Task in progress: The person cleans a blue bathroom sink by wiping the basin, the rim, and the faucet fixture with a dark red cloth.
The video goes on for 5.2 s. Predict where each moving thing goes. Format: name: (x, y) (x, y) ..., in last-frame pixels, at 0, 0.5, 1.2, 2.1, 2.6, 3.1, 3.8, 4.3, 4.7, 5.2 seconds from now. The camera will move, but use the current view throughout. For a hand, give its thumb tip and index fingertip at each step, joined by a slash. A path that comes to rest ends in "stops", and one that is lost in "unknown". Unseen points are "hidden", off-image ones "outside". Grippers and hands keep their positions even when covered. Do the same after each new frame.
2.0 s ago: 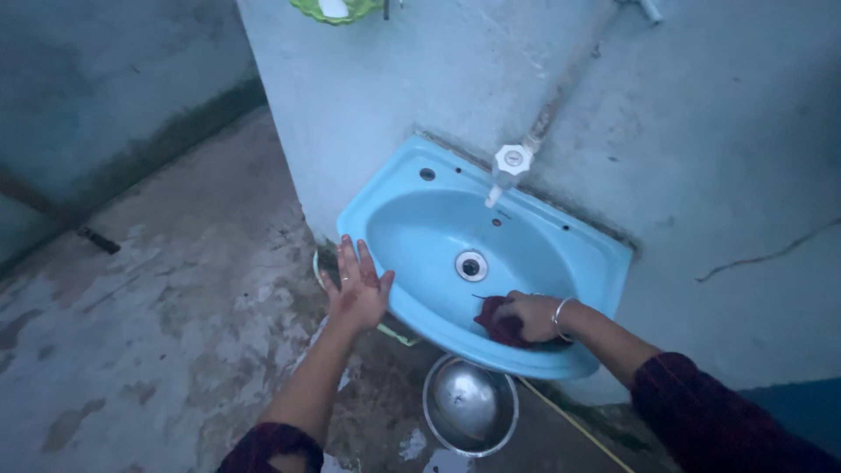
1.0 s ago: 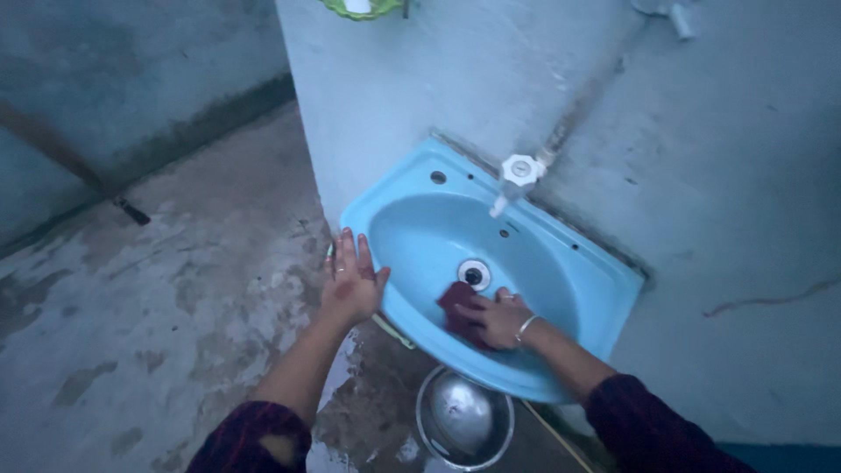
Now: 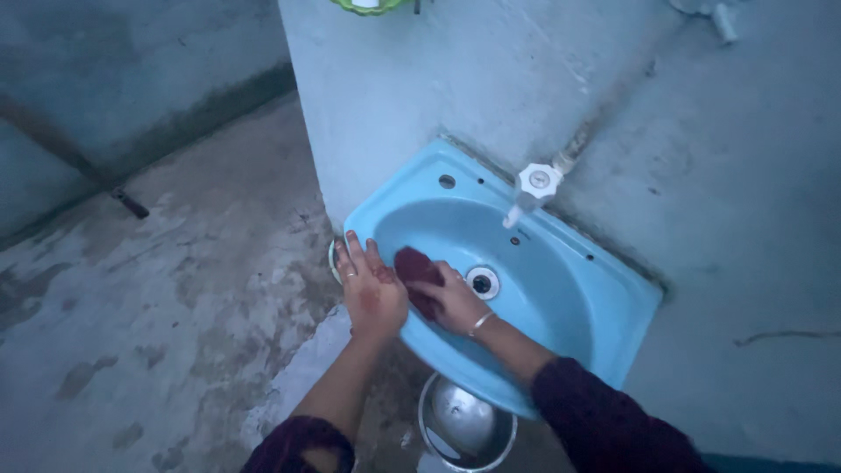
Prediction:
dark red cloth: (418, 276) (469, 246) (516, 329) (571, 262) (573, 263) (574, 265) (481, 257) (477, 260) (479, 247) (499, 266)
left hand: (381, 268)/(369, 240) (377, 267)/(369, 237) (396, 269)/(370, 234) (549, 183)/(547, 162) (539, 177)/(537, 161) (561, 181)/(538, 166) (455, 213)/(453, 224) (461, 227)/(457, 230) (482, 240)/(480, 241) (585, 170)/(535, 177)
right hand: (431, 309)/(411, 287) (480, 266)/(480, 264) (531, 339)/(518, 313) (565, 296)/(565, 251) (487, 230)/(488, 204) (566, 293)/(568, 262) (488, 234)/(479, 232) (481, 235)/(479, 231) (486, 221)/(479, 231) (498, 226)/(488, 231)

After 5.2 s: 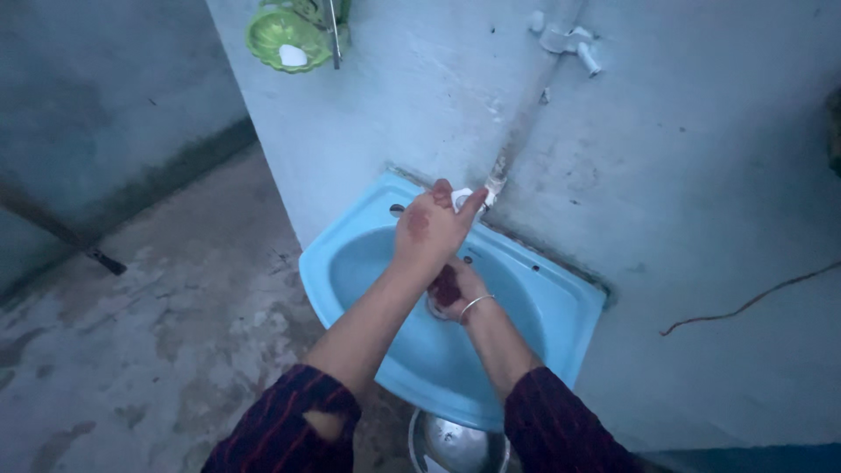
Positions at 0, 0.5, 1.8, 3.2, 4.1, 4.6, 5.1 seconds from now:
dark red cloth: (447, 285) (436, 284) (352, 254) (440, 214) (464, 231) (467, 263) (466, 233)
left hand: (485, 194)/(450, 203) (461, 187)/(466, 199) (352, 235)/(351, 238) (418, 210)/(424, 213) (444, 178)/(438, 166) (471, 154)/(450, 164) (475, 189)/(468, 186)
right hand: (441, 248)/(433, 253) (430, 240)/(428, 251) (354, 254)/(365, 234) (427, 205)/(447, 206) (465, 187)/(456, 198) (473, 245)/(476, 231) (477, 193)/(445, 190)

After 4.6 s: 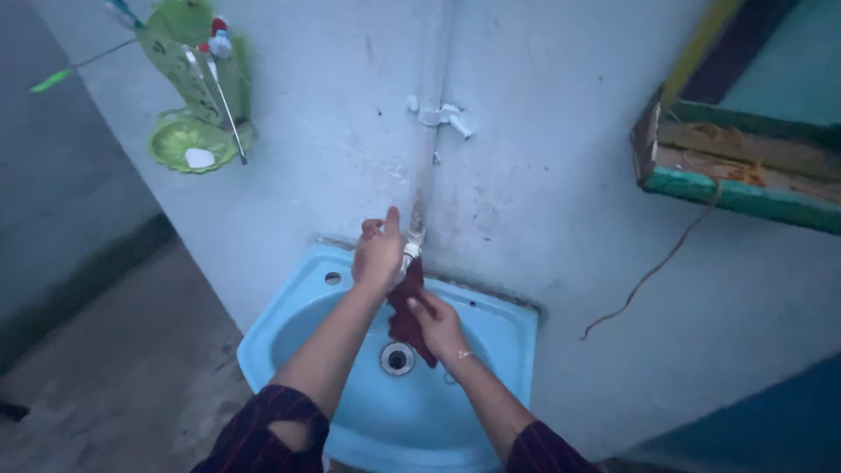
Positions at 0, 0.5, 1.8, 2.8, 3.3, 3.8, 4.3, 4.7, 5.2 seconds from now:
dark red cloth: (411, 313) (404, 285) (426, 214) (432, 197) (429, 175) (418, 145) (418, 164) (417, 216) (407, 195)
left hand: (393, 213)/(377, 225) (404, 244)/(398, 241) (392, 244)/(372, 215) stops
right hand: (414, 294)/(414, 280) (406, 247)/(377, 249) (408, 249)/(394, 225) (417, 222)/(412, 207) (407, 198)/(404, 181) (430, 177)/(417, 154) (426, 190)/(414, 162) (412, 233)/(417, 202) (413, 217)/(399, 190)

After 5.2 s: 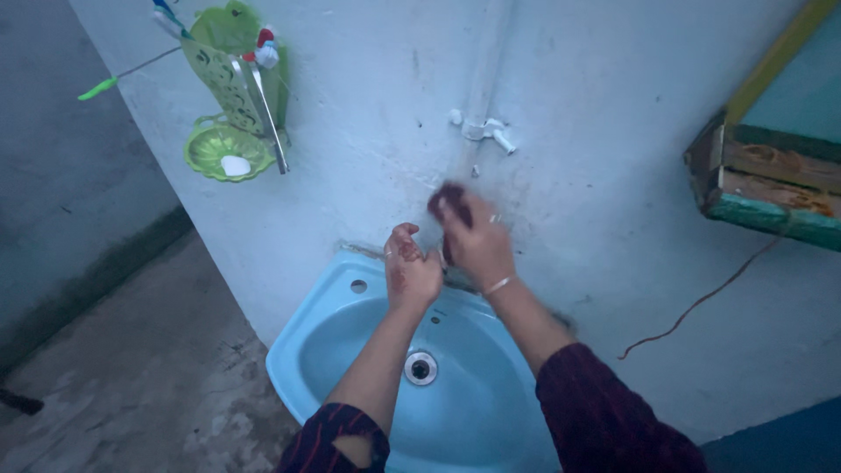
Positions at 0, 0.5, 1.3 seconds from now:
dark red cloth: (449, 208) (447, 159) (444, 234)
right hand: (454, 229)/(442, 202) (449, 198)/(439, 169) (451, 263)/(436, 246)

